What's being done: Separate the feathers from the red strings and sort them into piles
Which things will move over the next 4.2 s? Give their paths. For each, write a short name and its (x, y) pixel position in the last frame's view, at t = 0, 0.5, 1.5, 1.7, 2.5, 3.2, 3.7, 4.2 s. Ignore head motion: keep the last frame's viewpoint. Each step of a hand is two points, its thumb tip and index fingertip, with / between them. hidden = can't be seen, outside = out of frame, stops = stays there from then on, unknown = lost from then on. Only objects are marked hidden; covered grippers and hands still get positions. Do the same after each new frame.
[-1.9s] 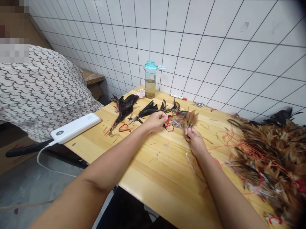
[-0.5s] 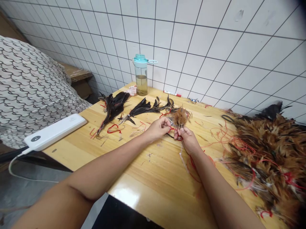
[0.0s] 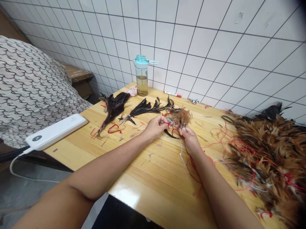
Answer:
small brown feather bundle: (184, 119) (179, 120) (177, 120) (174, 121) (180, 119) (175, 119) (176, 119) (181, 118)
left hand: (168, 126)/(167, 123) (170, 129)/(171, 128) (168, 130)/(170, 129) (170, 132)/(172, 132) (168, 127)/(168, 127) (172, 132)/(172, 134) (172, 134)/(174, 132) (170, 129)/(170, 130)
right hand: (182, 127)/(181, 135) (177, 128)/(178, 137) (177, 129)/(178, 137) (173, 131)/(177, 139) (179, 128)/(180, 135) (177, 131)/(178, 136) (178, 130)/(179, 135) (181, 128)/(184, 134)

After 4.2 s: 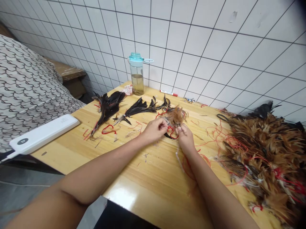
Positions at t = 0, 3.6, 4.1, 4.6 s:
small brown feather bundle: (177, 117) (169, 120) (173, 120) (169, 124)
right hand: (177, 127)/(180, 133) (170, 130)/(171, 136) (177, 127)/(175, 131) (170, 136)/(167, 136)

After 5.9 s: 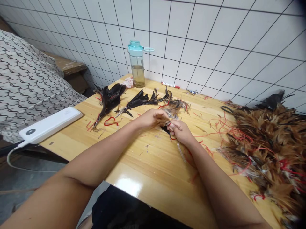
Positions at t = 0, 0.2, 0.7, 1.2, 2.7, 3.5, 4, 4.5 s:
small brown feather bundle: (163, 116) (169, 110) (173, 110) (174, 111) stops
left hand: (171, 121)/(168, 123) (173, 120)/(170, 123) (173, 124)/(174, 126) (174, 119)/(173, 118) (174, 124)/(174, 125) (170, 127)/(173, 128) (169, 124)/(171, 124) (172, 122)/(173, 123)
right hand: (168, 124)/(169, 131) (174, 118)/(172, 125) (173, 122)/(176, 124) (172, 123)/(174, 127) (173, 128)/(169, 131) (169, 133)/(167, 135) (169, 127)/(167, 130) (170, 125)/(168, 130)

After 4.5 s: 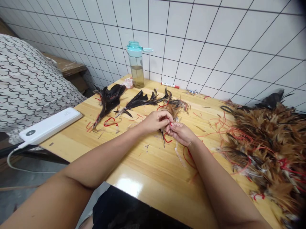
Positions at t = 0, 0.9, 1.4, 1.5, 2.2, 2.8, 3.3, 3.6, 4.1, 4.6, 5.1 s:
short red string: (165, 136) (171, 129) (170, 128) (170, 128) (171, 130) (172, 130) (174, 131) (174, 129) (174, 131) (173, 127) hidden
left hand: (171, 122)/(172, 122) (167, 123)/(168, 123) (166, 122)/(170, 121) (167, 121)/(170, 122) (167, 121)/(169, 123) (169, 121)/(169, 123) (166, 125)/(166, 126) (165, 124)/(165, 125) (166, 122)/(165, 124) (166, 123)/(166, 126) (165, 124)/(166, 127)
right hand: (169, 125)/(168, 130) (172, 121)/(169, 121) (169, 124)/(168, 126) (169, 124)/(169, 124) (168, 124)/(169, 123) (169, 123)/(171, 123) (174, 121)/(175, 122) (175, 123)/(174, 124) (171, 125)/(170, 125) (177, 126)/(175, 126) (177, 124)/(176, 125)

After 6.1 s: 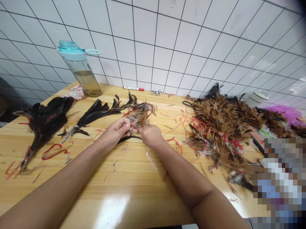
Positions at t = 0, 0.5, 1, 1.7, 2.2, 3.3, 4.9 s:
small brown feather bundle: (139, 119) (139, 120) (140, 121) (139, 122) (132, 115) (120, 108) (135, 120)
left hand: (133, 125)/(129, 127) (135, 128)/(131, 132) (135, 128)/(131, 133) (136, 131)/(130, 132) (129, 124)/(125, 125) (119, 117)/(116, 120) (135, 131)/(131, 130)
right hand: (140, 133)/(139, 132) (139, 134)/(140, 134) (139, 136)/(140, 136) (137, 135)/(138, 135) (140, 132)/(143, 133) (158, 125)/(159, 120) unknown

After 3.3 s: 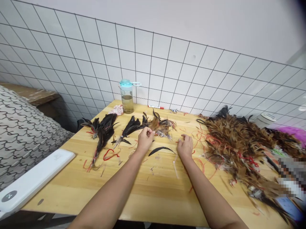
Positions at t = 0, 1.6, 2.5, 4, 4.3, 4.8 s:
small brown feather bundle: (155, 125) (167, 135) (167, 134) (233, 156) hidden hidden
left hand: (154, 132)/(151, 134) (168, 143)/(163, 143) (168, 143)/(164, 144) (165, 143)/(165, 142) (169, 152)/(171, 150) (168, 153)/(169, 154)

